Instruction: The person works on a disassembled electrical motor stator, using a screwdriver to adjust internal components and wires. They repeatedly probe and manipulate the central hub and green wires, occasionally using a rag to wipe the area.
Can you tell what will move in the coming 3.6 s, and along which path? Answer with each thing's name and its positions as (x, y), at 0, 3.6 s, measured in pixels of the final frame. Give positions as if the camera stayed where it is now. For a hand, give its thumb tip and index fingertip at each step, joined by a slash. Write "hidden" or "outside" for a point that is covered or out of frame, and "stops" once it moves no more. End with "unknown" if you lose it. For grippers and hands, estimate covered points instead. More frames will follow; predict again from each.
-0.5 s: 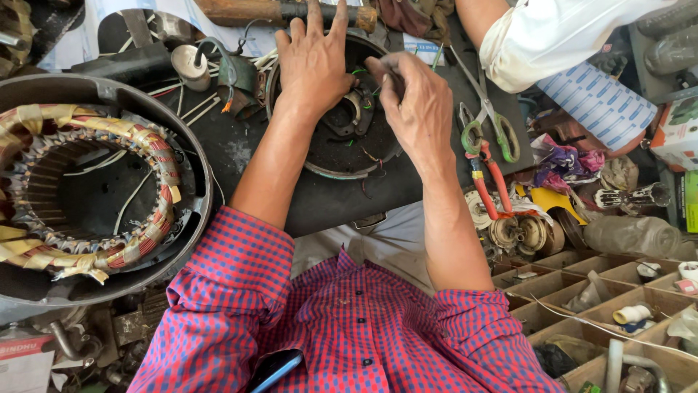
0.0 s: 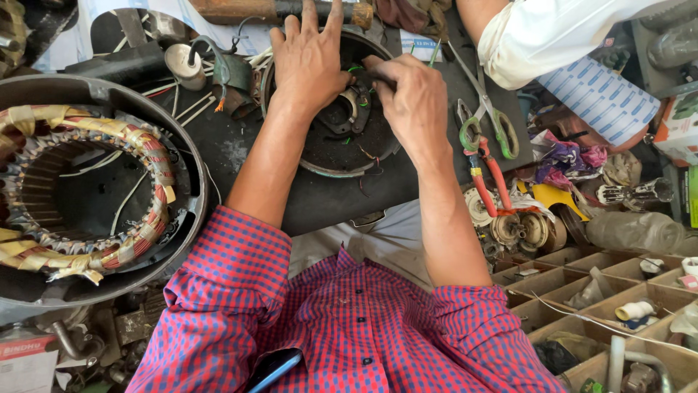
left hand: (339, 77)/outside (343, 63)/(333, 21)

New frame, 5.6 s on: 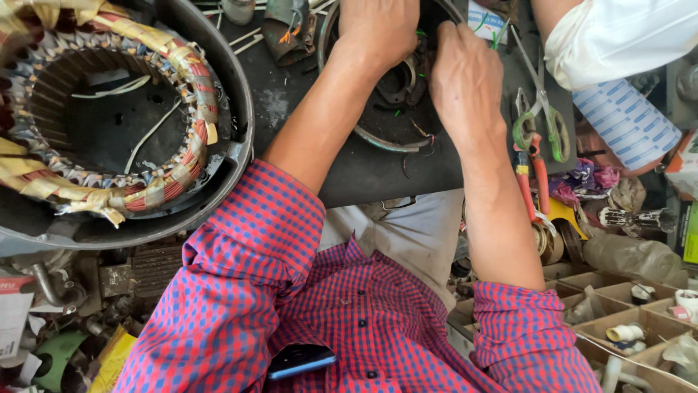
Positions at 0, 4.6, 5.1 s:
right hand: (439, 50)/(443, 42) (436, 48)/(436, 20) (432, 61)/(442, 51)

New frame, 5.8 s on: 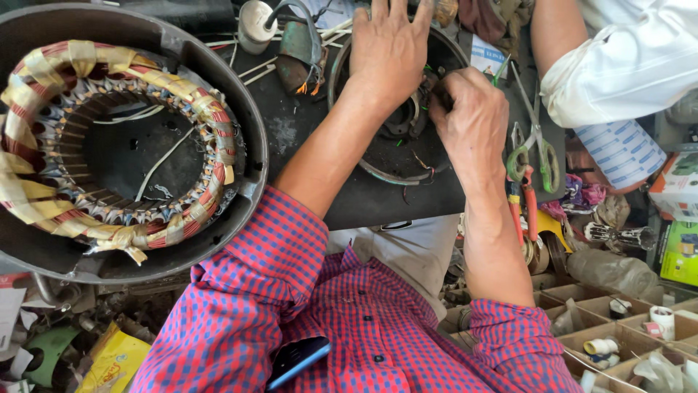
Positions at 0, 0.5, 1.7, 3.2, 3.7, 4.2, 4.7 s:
left hand: (411, 42)/outside (411, 43)/outside (412, 51)/outside (417, 58)/(424, 1) (418, 62)/outside (415, 56)/outside (412, 49)/outside
right hand: (434, 101)/(444, 90) (438, 96)/(444, 88) (445, 94)/(451, 66) (434, 109)/(444, 103) stops

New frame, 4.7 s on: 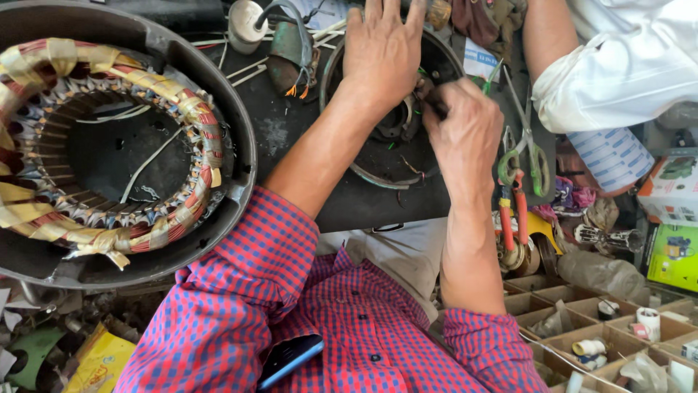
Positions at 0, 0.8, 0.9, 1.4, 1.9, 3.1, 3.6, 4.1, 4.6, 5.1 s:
folded brown sandpaper strip: (430, 96) (435, 97) (436, 95) (440, 97) (437, 99) (443, 95) (442, 98) (441, 98) (441, 92) (444, 105)
right hand: (428, 112)/(434, 103) (432, 108)/(440, 103) (432, 109)/(440, 103) (435, 105)/(443, 102) (433, 111)/(449, 105) (438, 105)/(444, 97) (436, 106)/(442, 97) (435, 108)/(443, 100) (437, 107)/(447, 102) (442, 115)/(448, 106)

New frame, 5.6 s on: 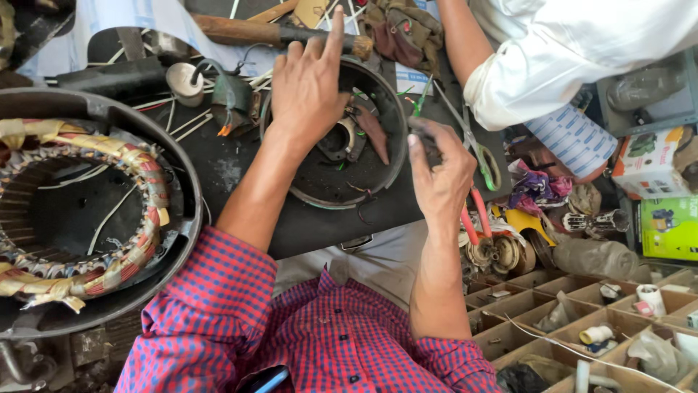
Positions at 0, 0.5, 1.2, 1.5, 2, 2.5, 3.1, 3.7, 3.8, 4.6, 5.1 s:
folded brown sandpaper strip: (372, 131) (365, 119) (363, 117) (363, 112) (362, 132) stops
left hand: (344, 95)/(333, 6) (337, 68)/outside (336, 64)/outside (339, 65)/outside (350, 105)/(340, 5) (345, 106)/(341, 17) (345, 105)/(343, 19) stops
right hand: (413, 137)/(416, 121) (374, 121)/(380, 106) (366, 108)/(374, 100) (364, 105)/(374, 100) (367, 108)/(373, 101) (368, 112)/(375, 105) stops

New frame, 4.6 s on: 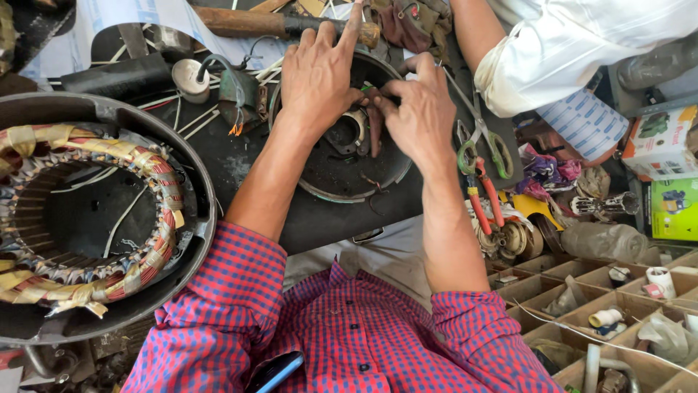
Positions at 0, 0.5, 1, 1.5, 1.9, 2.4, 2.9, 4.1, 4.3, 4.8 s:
left hand: (357, 96)/outside (358, 95)/outside (358, 100)/outside (360, 97)/outside (357, 98)/outside (356, 97)/outside (357, 97)/outside (361, 99)/outside (362, 96)/(360, 6) (363, 96)/(360, 12)

